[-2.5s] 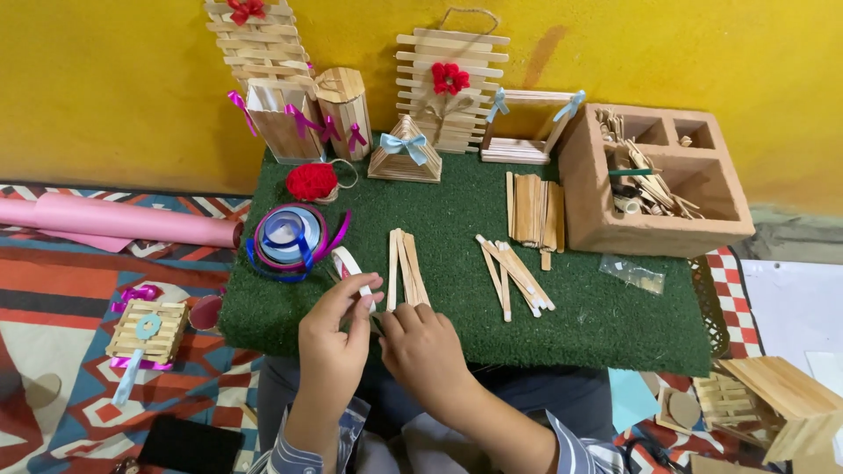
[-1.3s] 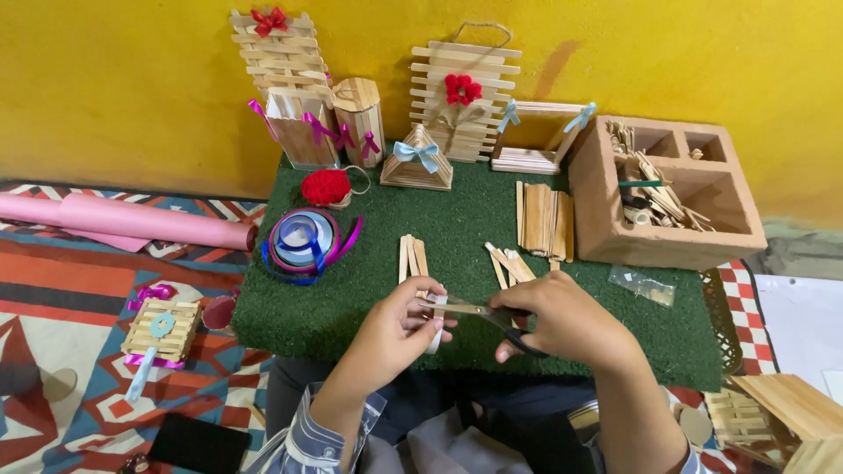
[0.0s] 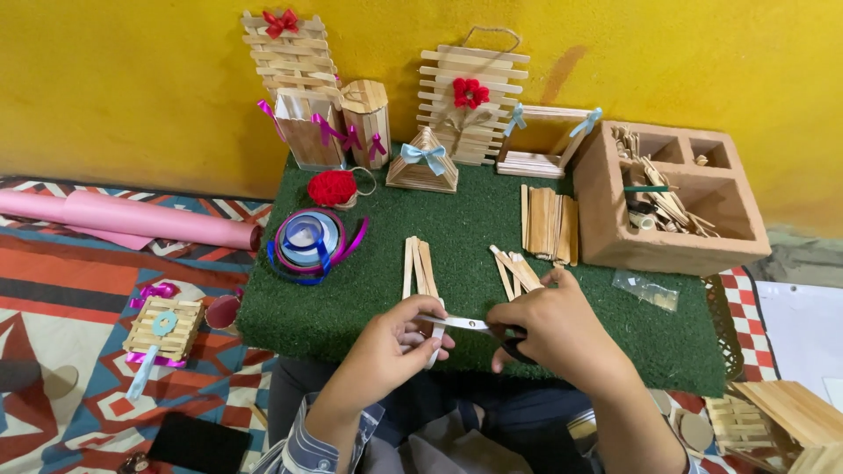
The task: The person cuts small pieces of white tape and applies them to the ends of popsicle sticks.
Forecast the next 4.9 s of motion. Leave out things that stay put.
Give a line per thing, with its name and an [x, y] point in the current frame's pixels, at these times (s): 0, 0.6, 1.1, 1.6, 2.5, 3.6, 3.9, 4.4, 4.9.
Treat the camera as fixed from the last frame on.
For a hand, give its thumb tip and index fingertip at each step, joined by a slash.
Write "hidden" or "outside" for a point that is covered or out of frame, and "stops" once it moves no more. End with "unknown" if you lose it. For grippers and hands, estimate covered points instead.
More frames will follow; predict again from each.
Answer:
white tape roll: [436, 337] [333, 284] [405, 320] [432, 332] [359, 289] [399, 292] [409, 298] [432, 305] [440, 307]
black-handled scissors: [482, 327] [402, 320] [386, 315] stops
left hand: [433, 348]/[446, 317] [337, 301]/[306, 263] [408, 332]/[408, 286] [434, 342]/[436, 297] [372, 304]/[373, 282] [419, 316]/[420, 292] [438, 317]/[433, 292] [452, 337]/[450, 348] [458, 345]/[456, 350]
right hand: [499, 367]/[506, 340] [420, 355]/[431, 331] [429, 307]/[424, 293] [436, 305]/[442, 297] [454, 300]/[467, 289] [472, 317]/[489, 306] [466, 331]/[482, 310] [473, 326]/[471, 319] [472, 329]/[468, 323]

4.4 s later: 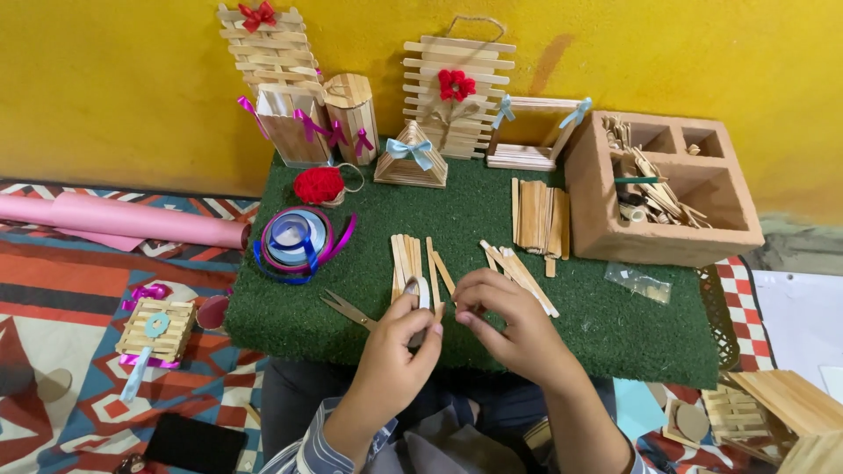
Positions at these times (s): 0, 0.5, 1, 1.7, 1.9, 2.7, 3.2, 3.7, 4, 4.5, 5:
white tape roll: [419, 300] [427, 302] [430, 301] [415, 292] [411, 295] [363, 279] [376, 285] [429, 324] stops
black-handled scissors: [364, 320] [364, 320] [364, 320] [364, 320] [364, 320] [453, 313] [494, 309] [479, 319] stops
wooden popsicle stick: [439, 313] [437, 323] [441, 325] [431, 327] [475, 299] stops
left hand: [440, 331]/[438, 343] [445, 339]/[444, 345] [441, 341]/[439, 344] [442, 322]/[440, 332] [421, 321]/[414, 271] [385, 311]/[377, 282] [387, 301]/[385, 274] [435, 331]/[444, 300] [437, 339]/[447, 306] [439, 339]/[450, 310] [435, 338]/[444, 319]
right hand: [460, 320]/[457, 313] [459, 323]/[455, 317] [450, 317]/[458, 309] [434, 356]/[436, 329] [480, 317]/[482, 303] [397, 345]/[393, 323] [531, 345]/[516, 292] [517, 347]/[492, 309] [509, 351]/[489, 312] [510, 353]/[489, 318] [511, 344]/[493, 327]

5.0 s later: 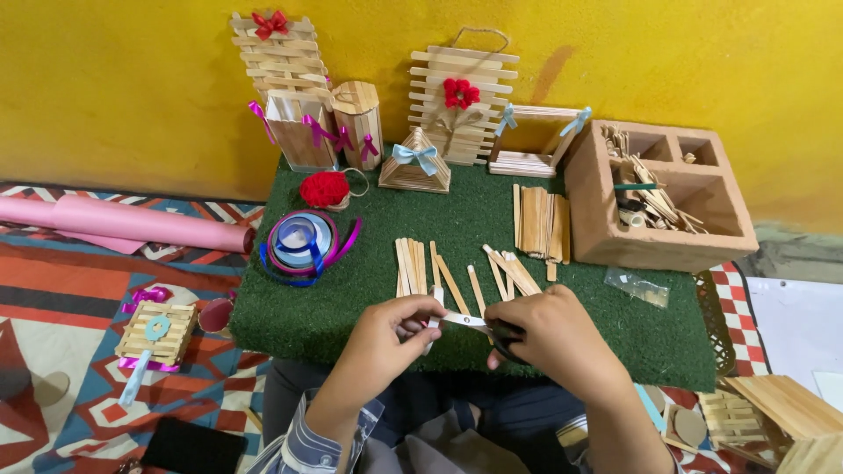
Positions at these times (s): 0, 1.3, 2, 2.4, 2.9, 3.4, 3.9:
white tape roll: [433, 323] [430, 328] [422, 314] [369, 297] [433, 300] [417, 301] [420, 302]
black-handled scissors: [477, 323] [388, 320] stops
wooden popsicle stick: [453, 287] [453, 287] [453, 287] [451, 287] [418, 319] [412, 319] [418, 327]
left hand: [437, 339]/[446, 320] [433, 347]/[430, 314] [432, 342]/[424, 310] [392, 318]/[389, 288] [446, 330]/[456, 321] [439, 320]/[449, 307] [445, 325]/[454, 315]
right hand: [512, 345]/[494, 328] [431, 325]/[436, 317] [468, 308]/[473, 309] [467, 317]/[470, 302] [458, 337]/[462, 324] [463, 328]/[463, 324] [463, 321]/[466, 321]

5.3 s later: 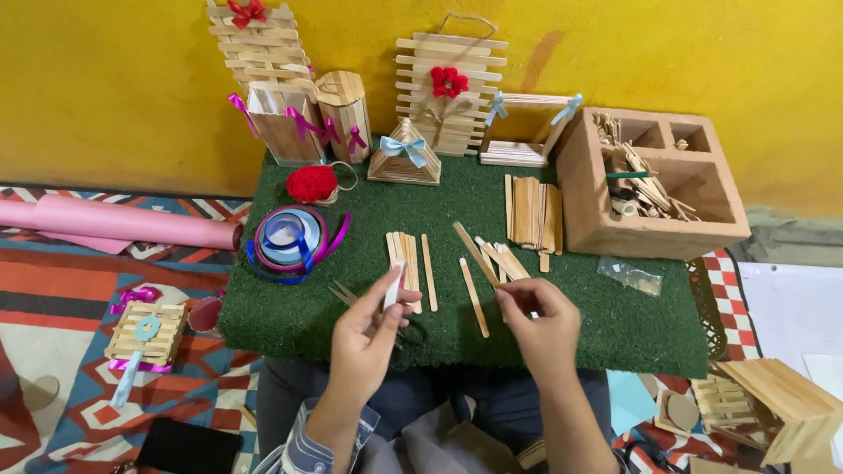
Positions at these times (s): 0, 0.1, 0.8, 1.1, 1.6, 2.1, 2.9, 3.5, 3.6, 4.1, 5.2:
white tape roll: [393, 290] [379, 283] [437, 310] [408, 300] [395, 301] [395, 299] [383, 292] [361, 294] [369, 295] [418, 298] [417, 311]
black-handled scissors: [353, 302] [353, 302] [353, 302] [353, 302] [353, 302] [353, 302] [353, 302] [389, 335] [426, 357] [476, 304] [459, 299]
wooden popsicle stick: [479, 258] [494, 269] [482, 275] stops
left hand: [402, 311]/[400, 270] [391, 308]/[373, 259] [436, 341]/[441, 294] [428, 349]/[433, 301] [422, 344]/[428, 302] [422, 339]/[427, 299] [402, 323]/[401, 308] [362, 297]/[363, 275] [369, 296]/[373, 277] [415, 306]/[427, 276] [419, 316]/[421, 299]
right hand: [501, 298]/[503, 292] [514, 298]/[517, 300] [460, 325]/[457, 302] [432, 340]/[436, 316] [428, 341]/[430, 316] [428, 335]/[432, 317] [426, 323]/[434, 297] [420, 347]/[417, 333] [462, 359]/[444, 343] [490, 360]/[482, 309] [469, 350]/[469, 300]

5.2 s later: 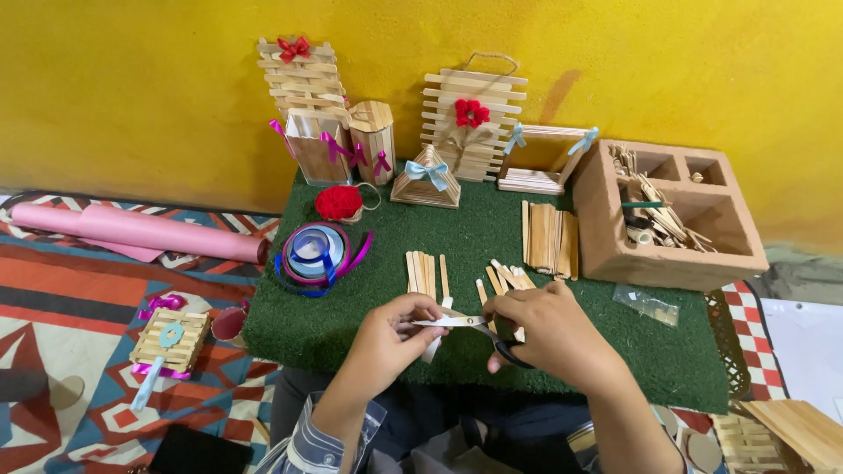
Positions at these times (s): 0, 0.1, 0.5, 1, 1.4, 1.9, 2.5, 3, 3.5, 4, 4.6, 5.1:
white tape roll: [436, 332] [416, 325] [352, 296] [430, 339] [442, 344] [399, 312] [429, 325] [440, 354] [446, 364] [451, 362] [426, 325] [388, 303]
black-handled scissors: [479, 321] [473, 310] [405, 321] stops
wooden popsicle stick: [495, 282] [495, 282] [495, 282] [495, 282] [495, 282] [506, 291] [468, 337] [459, 373] [472, 366] [478, 366] [489, 327] [513, 304]
left hand: [438, 337]/[441, 320] [420, 332]/[420, 304] [355, 314]/[338, 286] [430, 353]/[432, 323] [446, 360]/[449, 325] [406, 334]/[393, 294] [454, 346]/[451, 323] [456, 373]/[464, 336] [460, 380]/[471, 346] [462, 381]/[476, 349] [440, 344]/[436, 302] [398, 332]/[393, 295]
right hand: [486, 373]/[487, 323] [479, 366]/[487, 312] [424, 355]/[425, 331] [438, 331]/[439, 322] [445, 336]/[449, 326] [511, 323]/[518, 311] [465, 371]/[479, 353] [489, 348]/[486, 340] [484, 352]/[482, 343] [477, 348]/[481, 341] [488, 354]/[485, 343] [480, 344]/[476, 330]

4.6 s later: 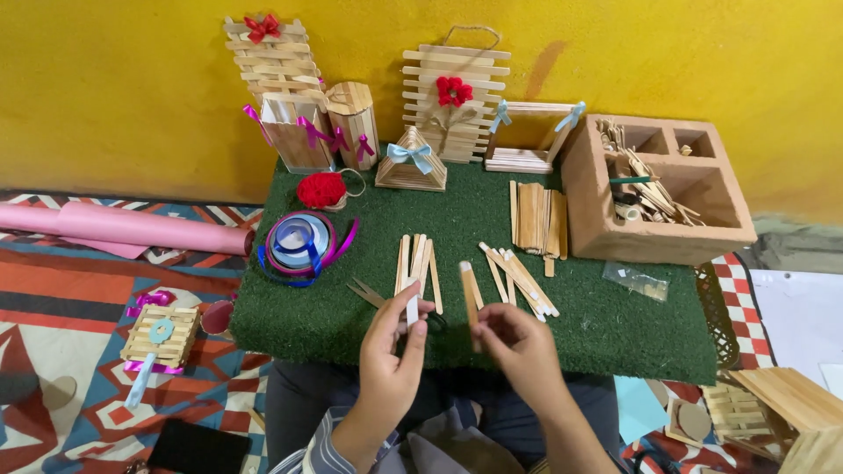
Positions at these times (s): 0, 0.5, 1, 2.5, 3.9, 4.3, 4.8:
white tape roll: [411, 307] [372, 287] [360, 287] [429, 318] [382, 292] [420, 305] [377, 295]
black-handled scissors: [375, 299] [375, 299] [398, 315] [462, 334] [397, 331] stops
wooden popsicle stick: [472, 305] [494, 282] stops
left hand: [425, 325]/[420, 284] [383, 315]/[376, 279] [378, 318]/[368, 284] [433, 347]/[439, 326] [387, 322]/[374, 289] [423, 333]/[390, 269] [393, 314]/[395, 288]
right hand: [477, 334]/[473, 322] [468, 324]/[464, 310] [421, 348]/[419, 321] [479, 389]/[476, 336] [425, 313]/[417, 296] [434, 307]/[438, 301] [445, 306]/[454, 289]

